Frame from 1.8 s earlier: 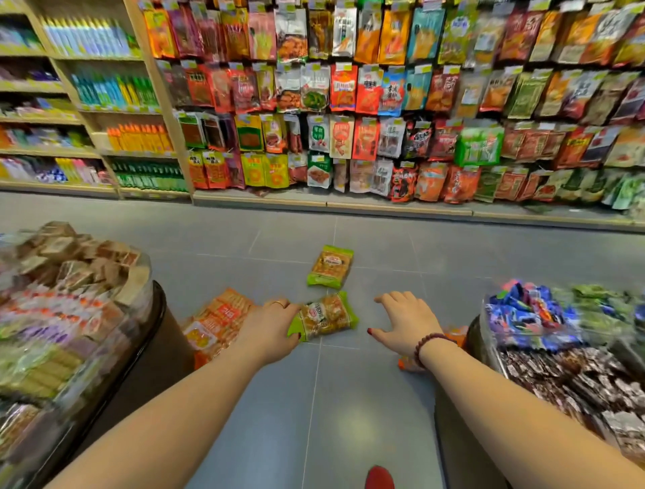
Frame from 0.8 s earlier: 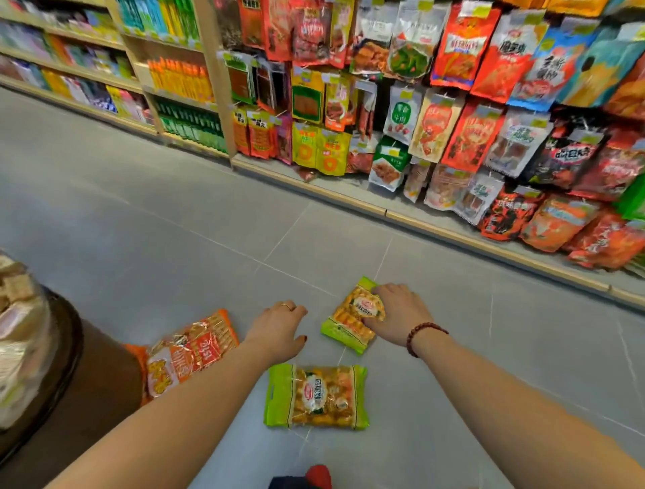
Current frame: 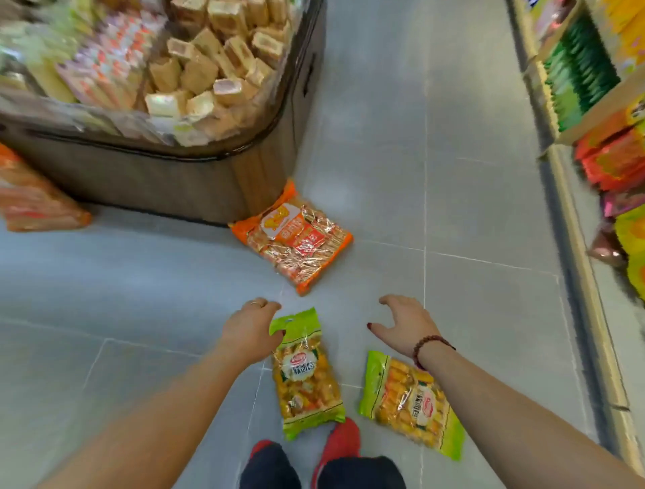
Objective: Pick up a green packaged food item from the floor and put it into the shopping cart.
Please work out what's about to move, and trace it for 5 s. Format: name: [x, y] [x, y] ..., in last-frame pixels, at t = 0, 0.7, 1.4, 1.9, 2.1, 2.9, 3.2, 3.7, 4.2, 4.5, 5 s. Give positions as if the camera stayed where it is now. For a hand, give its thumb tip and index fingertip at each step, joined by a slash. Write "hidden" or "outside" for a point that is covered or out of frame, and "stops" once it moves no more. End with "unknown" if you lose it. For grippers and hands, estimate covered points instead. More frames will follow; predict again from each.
green bag of soft bread: [305, 373] [305, 373] [304, 373] [299, 371] [294, 368] outside outside outside outside outside outside
left hand: [286, 328]/[280, 300] [281, 386]/[260, 376] [288, 366]/[273, 359] [278, 358]/[265, 352] [268, 353]/[253, 344] outside outside unknown
right hand: [368, 320]/[379, 296] [322, 364]/[330, 349] [309, 360]/[319, 345] [305, 348]/[315, 336] [302, 342]/[312, 327] outside/[40, 136] outside outside outside outside outside

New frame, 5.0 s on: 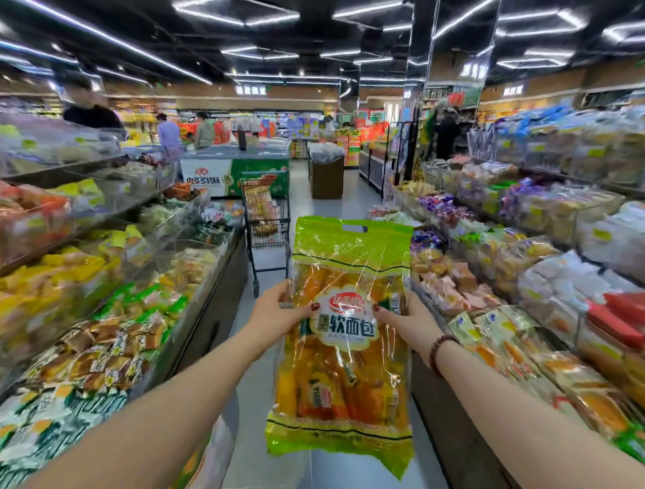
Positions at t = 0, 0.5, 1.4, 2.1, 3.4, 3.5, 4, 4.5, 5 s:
green bag of soft bread: [345, 339] [345, 238] [335, 191] [321, 176] [281, 163] [279, 165] [275, 166] [279, 183] [283, 189]
left hand: [317, 305]/[307, 290] [329, 220]/[321, 215] [325, 184]/[314, 180] [312, 172]/[303, 169] [275, 165]/[264, 164] [273, 167]/[262, 167] [268, 170]/[261, 169] [277, 189]/[271, 191] [280, 197]/[283, 195]
right hand: [370, 308]/[393, 291] [358, 223]/[367, 218] [342, 183]/[348, 180] [324, 172]/[326, 172] [279, 163]/[277, 160] [277, 165]/[275, 162] [270, 166]/[267, 166] [274, 184]/[274, 187] [279, 192]/[281, 192]

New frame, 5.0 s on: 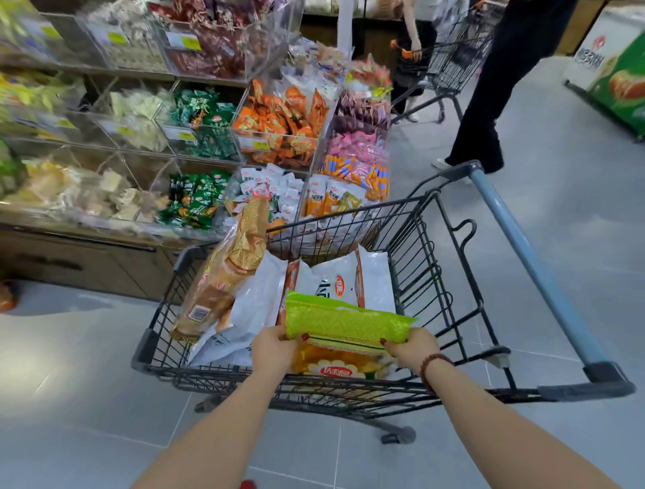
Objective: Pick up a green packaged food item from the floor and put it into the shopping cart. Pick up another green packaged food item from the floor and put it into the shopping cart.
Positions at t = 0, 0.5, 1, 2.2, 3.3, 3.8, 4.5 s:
left hand: [304, 339]/[299, 346] [258, 295]/[250, 277] outside outside outside outside outside
right hand: [384, 340]/[391, 348] [348, 284]/[371, 257] [0, 245]/[34, 207] outside outside outside outside

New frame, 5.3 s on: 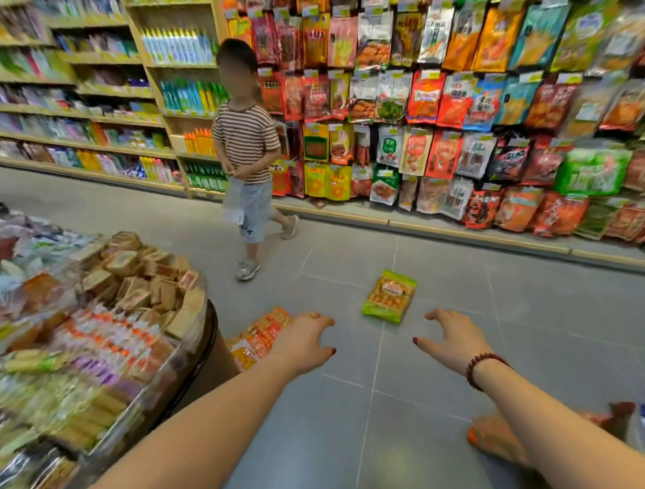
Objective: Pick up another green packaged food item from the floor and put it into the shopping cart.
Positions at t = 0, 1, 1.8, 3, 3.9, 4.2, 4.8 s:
green bag of soft bread: [390, 296] [390, 296] [390, 296] [390, 296] [389, 293] [389, 293] [389, 260]
left hand: [335, 344]/[333, 316] [381, 220]/[373, 209] [371, 196]/[360, 192] [404, 237]/[401, 248] [398, 293]/[403, 309] [397, 294]/[399, 304] [402, 260]/[402, 267]
right hand: [413, 336]/[425, 315] [422, 212]/[422, 204] [387, 187]/[382, 184] [379, 217]/[367, 221] [379, 288]/[370, 292] [378, 289]/[374, 291] [375, 251]/[367, 255]

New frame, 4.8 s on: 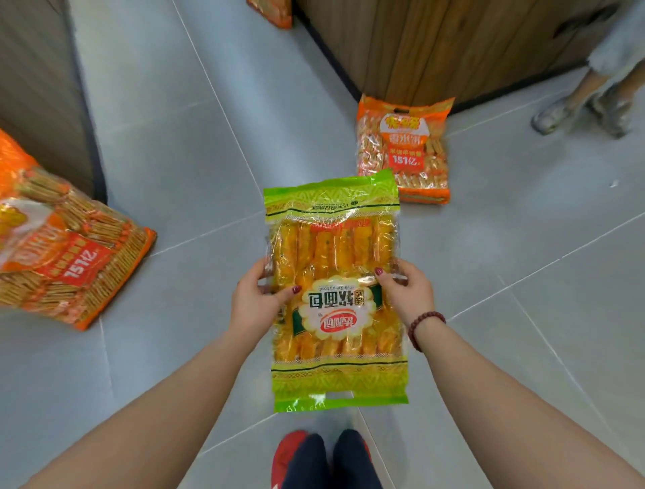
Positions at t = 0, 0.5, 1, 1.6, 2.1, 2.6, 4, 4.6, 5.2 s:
green bag of soft bread: [336, 292] [350, 14] outside outside outside outside outside outside outside
left hand: [297, 285]/[281, 257] outside unknown
right hand: [378, 269]/[387, 257] outside outside outside outside outside outside outside outside

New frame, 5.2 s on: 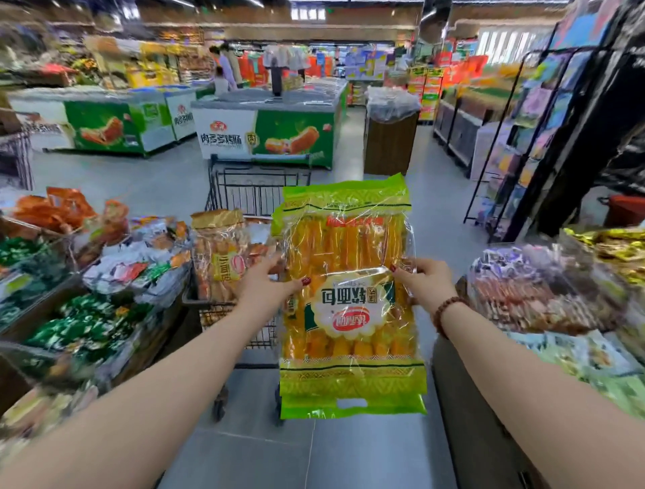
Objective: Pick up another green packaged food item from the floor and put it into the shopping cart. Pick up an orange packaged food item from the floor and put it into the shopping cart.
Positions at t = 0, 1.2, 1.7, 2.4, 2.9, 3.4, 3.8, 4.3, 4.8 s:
green bag of soft bread: [349, 298] [255, 220] [222, 232] [236, 266] [269, 291] [269, 291] [269, 291] hidden hidden
left hand: [306, 279]/[281, 248] [242, 194]/[217, 190] [240, 209]/[216, 210] [262, 241]/[250, 242] [271, 251]/[255, 253] [268, 264]/[257, 264] [233, 313]/[203, 319] outside unknown
right hand: [389, 268]/[396, 264] [279, 178]/[281, 178] [256, 183]/[253, 182] [268, 210]/[263, 211] [273, 224]/[262, 223] [268, 237]/[260, 239] [223, 276]/[197, 277] outside unknown

